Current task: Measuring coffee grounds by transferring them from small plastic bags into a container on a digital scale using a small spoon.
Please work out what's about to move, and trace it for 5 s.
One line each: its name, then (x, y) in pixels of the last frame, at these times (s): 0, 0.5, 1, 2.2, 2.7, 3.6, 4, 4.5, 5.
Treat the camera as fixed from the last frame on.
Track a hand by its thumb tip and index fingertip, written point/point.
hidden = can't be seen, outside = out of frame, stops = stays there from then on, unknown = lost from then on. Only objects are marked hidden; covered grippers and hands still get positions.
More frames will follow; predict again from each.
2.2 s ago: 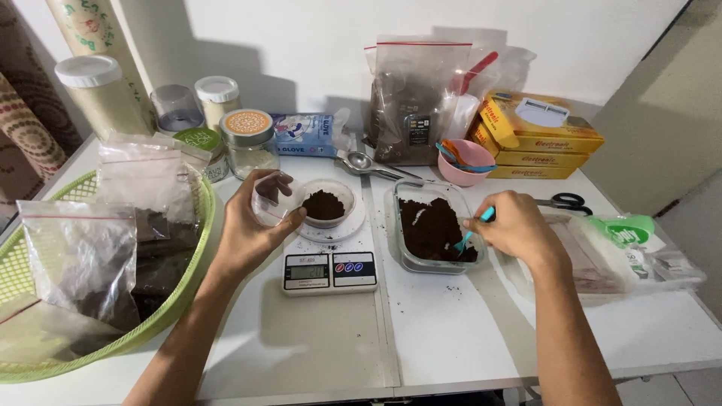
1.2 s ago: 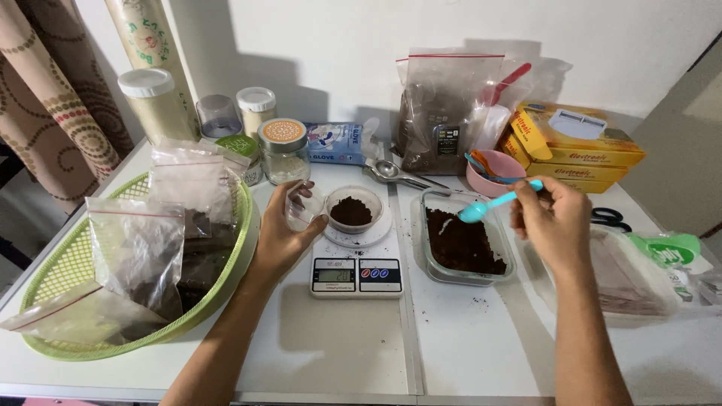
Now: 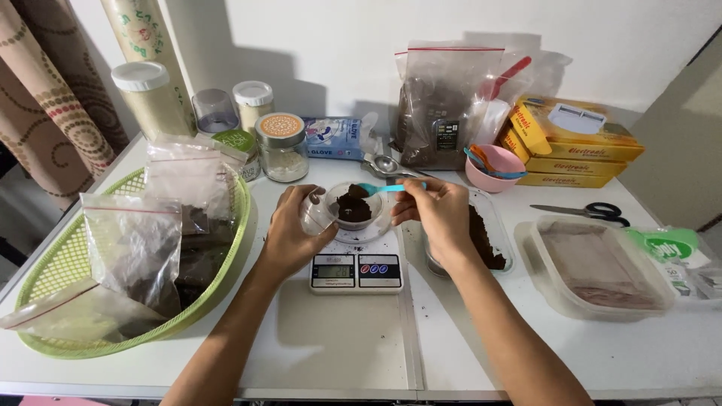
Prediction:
small turquoise plastic spoon: (386, 188) (332, 211) (373, 200) (383, 194) (352, 202) (375, 209) (384, 194) (364, 196) (350, 214)
right hand: (405, 181)/(397, 183) (343, 214)/(333, 208) (383, 203)/(377, 199) (400, 189)/(393, 189) (366, 208)/(358, 196) (388, 204)/(379, 205) (402, 189)/(394, 190) (379, 198)/(371, 190) (361, 219)/(358, 216)

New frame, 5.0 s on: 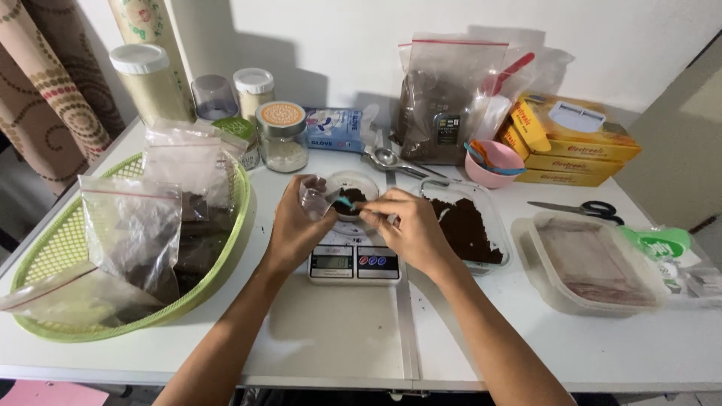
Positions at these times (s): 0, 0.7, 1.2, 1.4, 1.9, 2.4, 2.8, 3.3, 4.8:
small turquoise plastic spoon: (352, 205) (361, 193) (359, 203) (357, 196) (365, 199) (374, 209) (366, 212) (374, 199) (370, 203)
right hand: (364, 211)/(360, 207) (371, 208)/(365, 204) (371, 216)/(364, 213) (372, 211)/(363, 207) (377, 212)/(369, 208) (385, 210)/(377, 210) (381, 215)/(372, 210) (392, 198)/(387, 195) (378, 205)/(375, 199)

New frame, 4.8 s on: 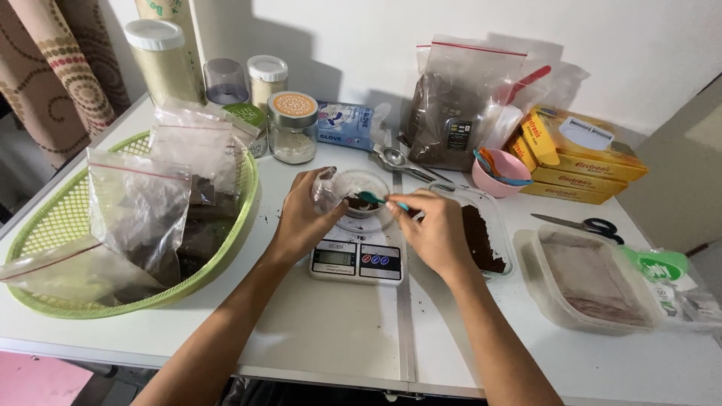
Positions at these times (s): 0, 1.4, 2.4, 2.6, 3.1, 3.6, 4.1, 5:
small turquoise plastic spoon: (381, 202) (370, 201) (370, 205) (373, 199) (391, 188) (364, 197) (377, 190) (376, 201)
left hand: (346, 204)/(332, 173) (340, 208)/(347, 177) (347, 201)/(340, 177) (352, 201)/(339, 175) (351, 207)/(337, 176) (354, 210)/(340, 177) (355, 206)/(336, 177) (347, 201)/(337, 171)
right hand: (389, 205)/(387, 199) (383, 210)/(375, 203) (383, 208)/(379, 204) (393, 203)/(388, 201) (408, 193)/(404, 189) (370, 199)/(366, 193) (390, 192)/(386, 186) (383, 204)/(378, 203)

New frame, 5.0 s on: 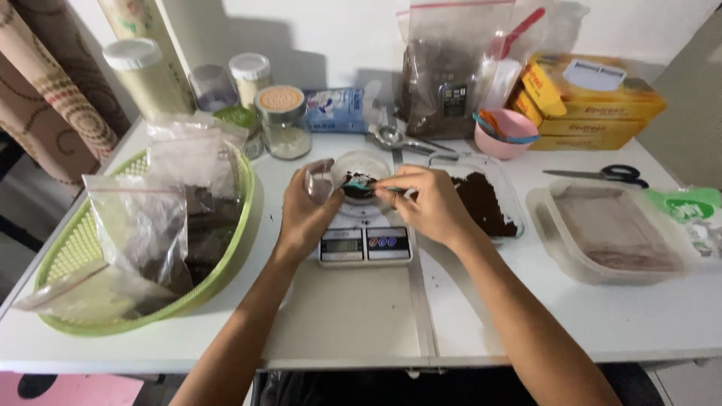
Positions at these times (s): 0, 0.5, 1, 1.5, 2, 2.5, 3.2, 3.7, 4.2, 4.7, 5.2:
small turquoise plastic spoon: (370, 187) (363, 188) (370, 173) (389, 187) (366, 186) (381, 170) (347, 171) (491, 170) (502, 195) stops
small clear zip bag: (320, 184) (321, 187) (324, 188) (322, 185) (320, 183) (321, 181) (322, 186) (317, 180) (377, 166) (435, 169) (467, 166)
small round clear plastic cup: (360, 178) (360, 178) (360, 178) (360, 178) (360, 178) (360, 178) (360, 178) (360, 178) (426, 160) (494, 153) (528, 131)
left hand: (343, 191)/(330, 163) (340, 198)/(334, 164) (339, 201)/(335, 163) (339, 196)/(331, 159) (342, 192)/(328, 162) (346, 194)/(330, 162) (346, 195)/(334, 163) (338, 188)/(330, 153) (397, 179)/(397, 137) (460, 164)/(455, 140) (473, 180)/(466, 140)
right hand: (377, 189)/(373, 189) (376, 190)/(370, 189) (383, 183)/(377, 181) (390, 188)/(388, 187) (382, 189)/(375, 185) (394, 170)/(391, 167) (355, 176)/(349, 168) (501, 150)/(502, 171) (511, 183)/(522, 188) (483, 205)/(505, 110) (510, 179)/(528, 97)

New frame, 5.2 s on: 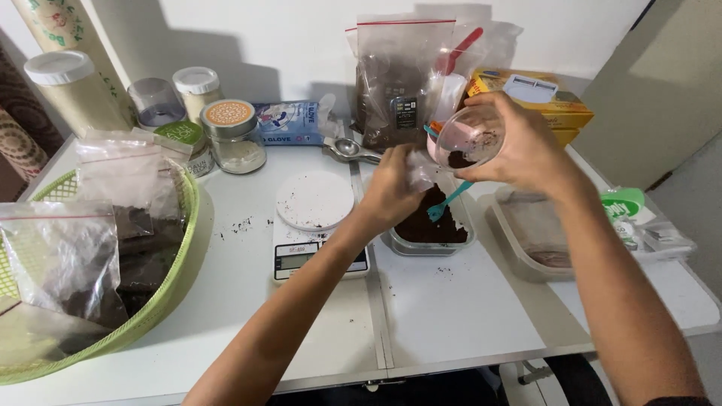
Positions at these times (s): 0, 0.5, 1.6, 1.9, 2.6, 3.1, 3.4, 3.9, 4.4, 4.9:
small clear zip bag: (419, 173) (433, 170) (421, 162) (422, 165) (424, 162) (419, 159) (393, 159) (317, 134) (315, 130) (374, 156)
small round clear plastic cup: (469, 139) (455, 140) (433, 142) (431, 144) (437, 143) (437, 140) (443, 118) (328, 197) (321, 196) (308, 199)
left hand: (424, 186)/(416, 147) (440, 185)/(425, 138) (438, 175)/(419, 128) (438, 173)/(419, 132) (444, 172)/(420, 121) (441, 173)/(421, 116) (404, 177)/(389, 118) (338, 143)/(290, 69) (353, 135)/(274, 66) (374, 131)/(353, 87)
right hand: (456, 185)/(467, 106) (449, 186)/(440, 111) (444, 163)/(414, 111) (442, 154)/(412, 116) (445, 160)/(419, 116) (442, 175)/(418, 108) (433, 159)/(454, 73) (315, 219)/(323, 165) (304, 205)/(304, 135) (392, 128)/(396, 131)

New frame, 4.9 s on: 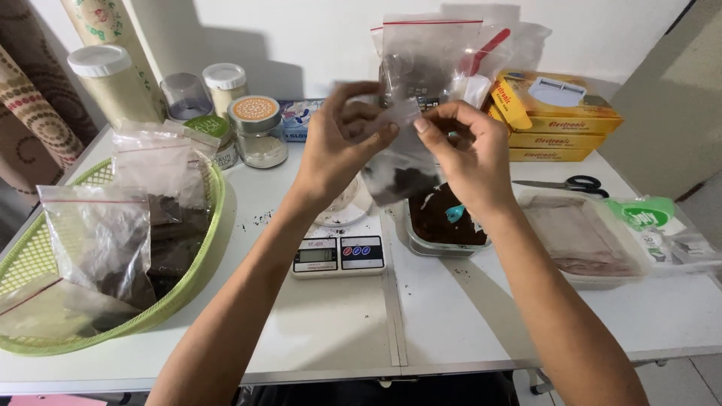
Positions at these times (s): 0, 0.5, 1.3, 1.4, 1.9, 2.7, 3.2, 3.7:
small clear zip bag: (397, 156) (412, 174) (389, 164) (363, 162) (167, 161) (135, 181) (136, 178) (145, 179)
left hand: (398, 130)/(379, 87) (422, 139)/(417, 136) (364, 142)/(360, 135) (332, 135)/(332, 129) (132, 107)/(126, 99) (84, 153)/(69, 145) (94, 173)/(92, 191) (122, 246)/(117, 237)
right hand: (416, 128)/(420, 131) (427, 131)/(426, 134) (426, 127)/(426, 132) (396, 123)/(403, 124) (207, 195)/(205, 173) (150, 234)/(157, 209) (158, 215)/(167, 210) (177, 203)/(192, 201)

